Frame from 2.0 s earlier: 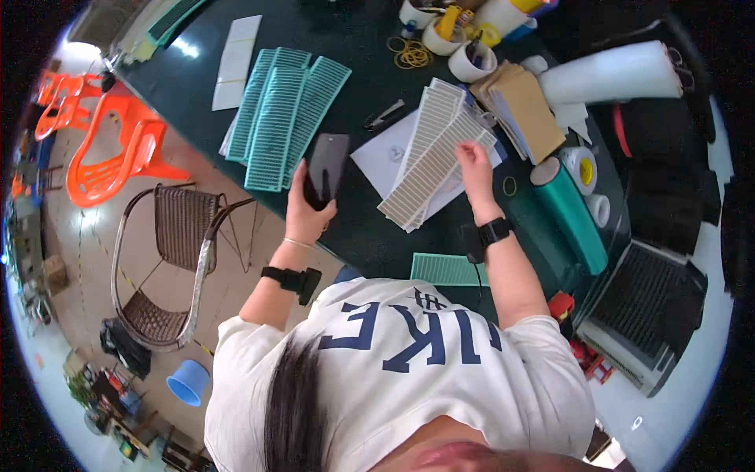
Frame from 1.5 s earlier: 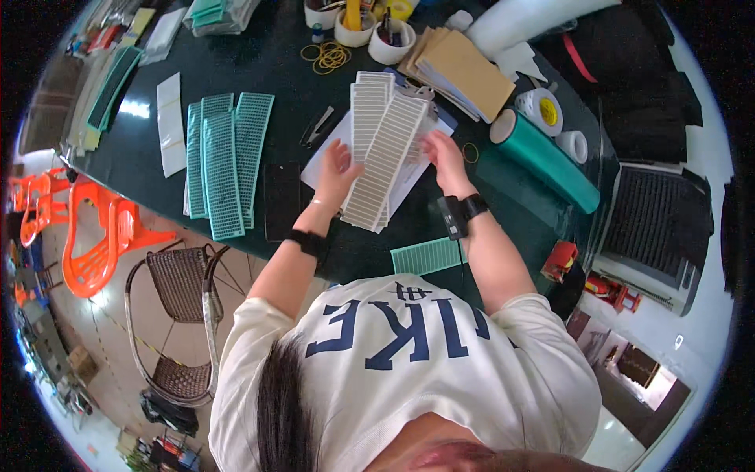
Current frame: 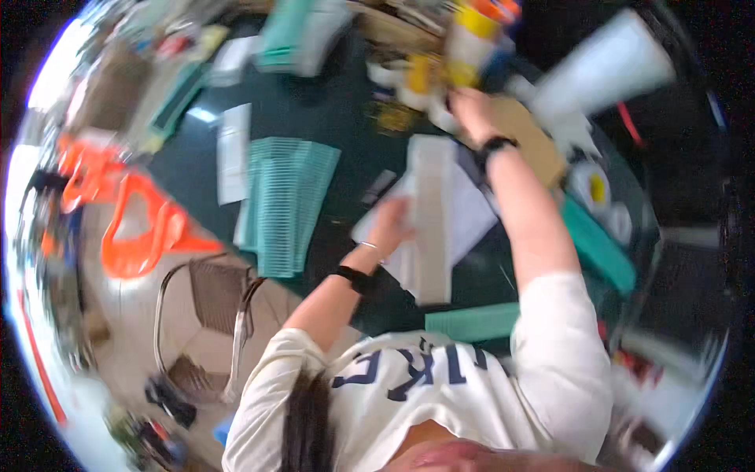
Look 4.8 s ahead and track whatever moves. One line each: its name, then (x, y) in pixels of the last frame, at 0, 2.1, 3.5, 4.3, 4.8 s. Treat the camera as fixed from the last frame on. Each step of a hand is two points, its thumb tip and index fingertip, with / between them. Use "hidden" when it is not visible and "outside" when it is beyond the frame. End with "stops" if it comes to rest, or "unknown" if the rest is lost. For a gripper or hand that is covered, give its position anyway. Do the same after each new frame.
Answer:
black marker pen: hidden (474, 324) (488, 330) (492, 331) (497, 327)
stack of white label sheets: (433, 222) (445, 288) stops
left hand: (408, 233)/(402, 203) (440, 321)/(433, 314) stops
right hand: (442, 96)/(447, 103) (463, 319)/(468, 315) (478, 322)/(483, 321) stops

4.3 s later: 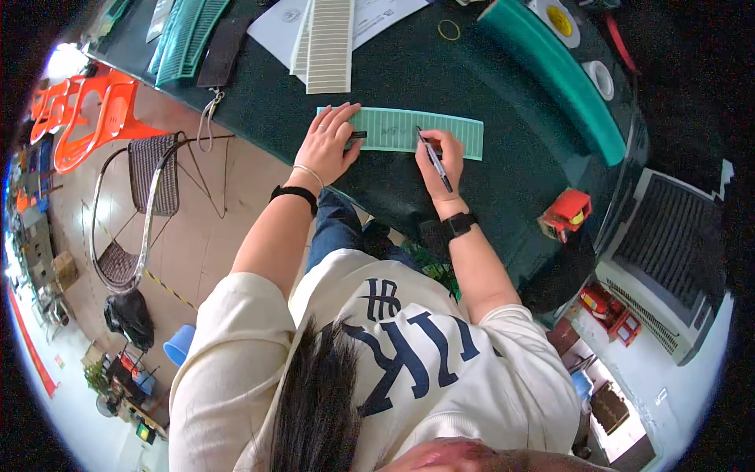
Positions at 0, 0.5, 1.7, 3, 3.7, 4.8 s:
green-wrapped pack of label sheets: (401, 131) (395, 135) (406, 132) (419, 118) (486, 116) (495, 221)
black marker pen: (435, 160) (442, 154) (447, 159) (415, 136) (383, 141) (516, 135)
left hand: (358, 140)/(348, 131) (358, 140)/(348, 130) (357, 140)/(347, 132) (354, 140)/(348, 132) (351, 140)/(351, 128) (349, 118)/(345, 86)
right hand: (420, 143)/(424, 138) (421, 142)/(423, 138) (427, 144)/(428, 143) (388, 131)/(391, 131) (360, 141)/(365, 136) (516, 141)/(509, 146)

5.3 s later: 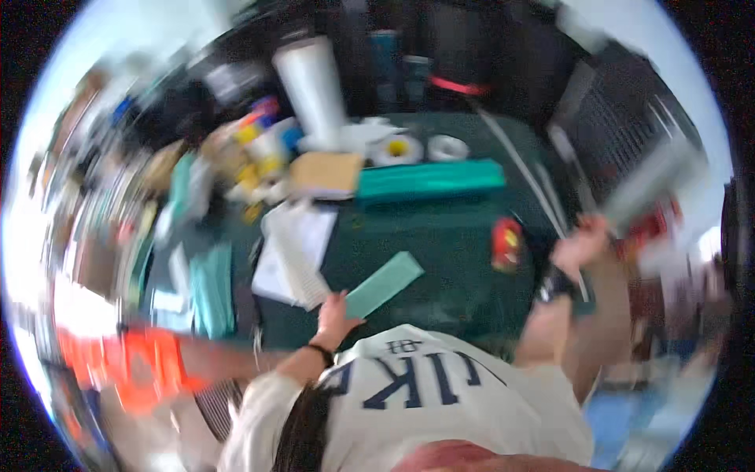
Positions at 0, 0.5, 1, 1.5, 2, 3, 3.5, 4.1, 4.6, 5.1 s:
green-wrapped pack of label sheets: (380, 287) (345, 296) (225, 301) (187, 278) (140, 280) (173, 287) stops
black marker pen: (436, 251) (419, 263) (414, 256) (415, 256) (412, 251) (418, 257) (418, 257) (419, 257) (372, 268) (327, 259)
left hand: (359, 324)/(342, 294) (340, 324)/(325, 306) (219, 317)/(223, 320) (179, 296)/(192, 304) (145, 297)/(146, 307) (319, 310)/(321, 307) (321, 320)/(322, 318) (413, 285)/(410, 274) (372, 290)/(367, 287) (328, 277)/(325, 272)
right hand: (584, 213)/(575, 211) (426, 260)/(428, 254) (428, 261)/(429, 254) (431, 262)/(432, 253) (433, 261)/(433, 251) (307, 295)/(297, 307) (509, 336)/(481, 342) (598, 238)/(585, 239) (485, 232)/(504, 229) (506, 225)/(519, 217)

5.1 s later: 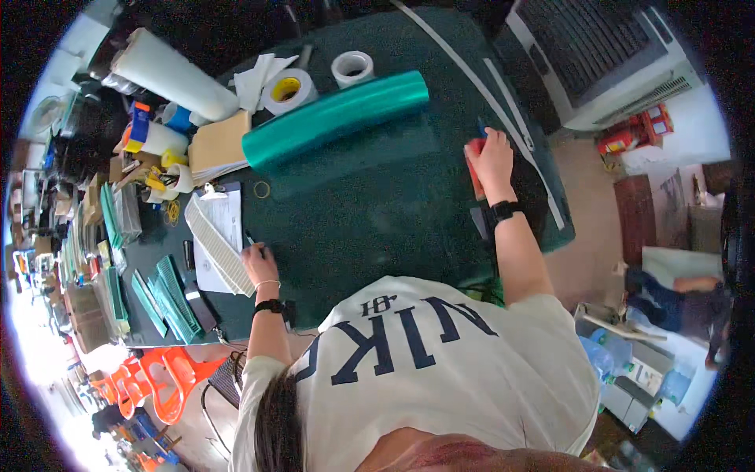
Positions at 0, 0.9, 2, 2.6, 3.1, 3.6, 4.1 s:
stack of white label sheets: (217, 247) (217, 247) (217, 247) (216, 242) (223, 228) (228, 228) (227, 238)
left hand: (265, 249)/(262, 246) (247, 188)/(242, 191) (300, 236)/(297, 245) (262, 251)/(254, 258) (246, 232)/(218, 237) (239, 234)/(216, 229) (237, 250)/(228, 234)
right hand: (465, 150)/(484, 139) (425, 143)/(439, 147) (448, 213)/(455, 222) (449, 232)/(465, 241) (393, 240)/(404, 237) (371, 247)/(382, 244) (362, 254)/(366, 236)

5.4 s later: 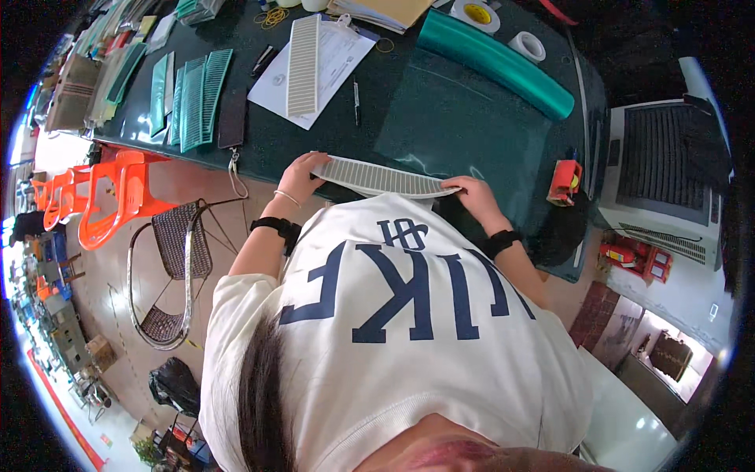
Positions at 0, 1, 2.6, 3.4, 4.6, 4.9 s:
stack of white label sheets: (385, 179) (388, 176) (385, 165) (387, 164) (387, 145) (369, 127)
left hand: (319, 181)/(326, 160) (324, 180)/(328, 163) (329, 163)/(322, 149) (333, 166)/(328, 149) (330, 151)/(327, 145) (300, 112)/(302, 104)
right hand: (450, 193)/(444, 184) (460, 178)/(458, 179) (443, 181)/(449, 168) (437, 177)/(442, 162) (439, 160)/(443, 150) (433, 154)/(434, 140)

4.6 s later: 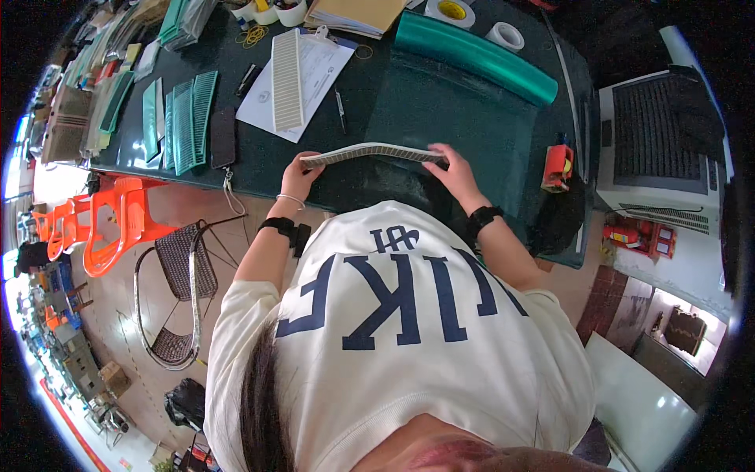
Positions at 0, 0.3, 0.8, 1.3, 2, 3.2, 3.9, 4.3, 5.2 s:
stack of white label sheets: (375, 151) (355, 135) (343, 118) (338, 136) (371, 119) (370, 139) stops
left hand: (321, 162)/(318, 157) (288, 127)/(289, 118) (240, 75)/(277, 54) (289, 92)/(304, 73) (361, 172)/(373, 121) (340, 162)/(351, 132) (340, 165)/(352, 136) unknown
right hand: (429, 161)/(432, 150) (420, 154)/(420, 141) (439, 118)/(423, 109) (454, 108)/(428, 99) (415, 73)/(420, 78) (434, 95)/(429, 105) (432, 98)/(426, 108) (431, 104)/(427, 113) (432, 100)/(422, 106)

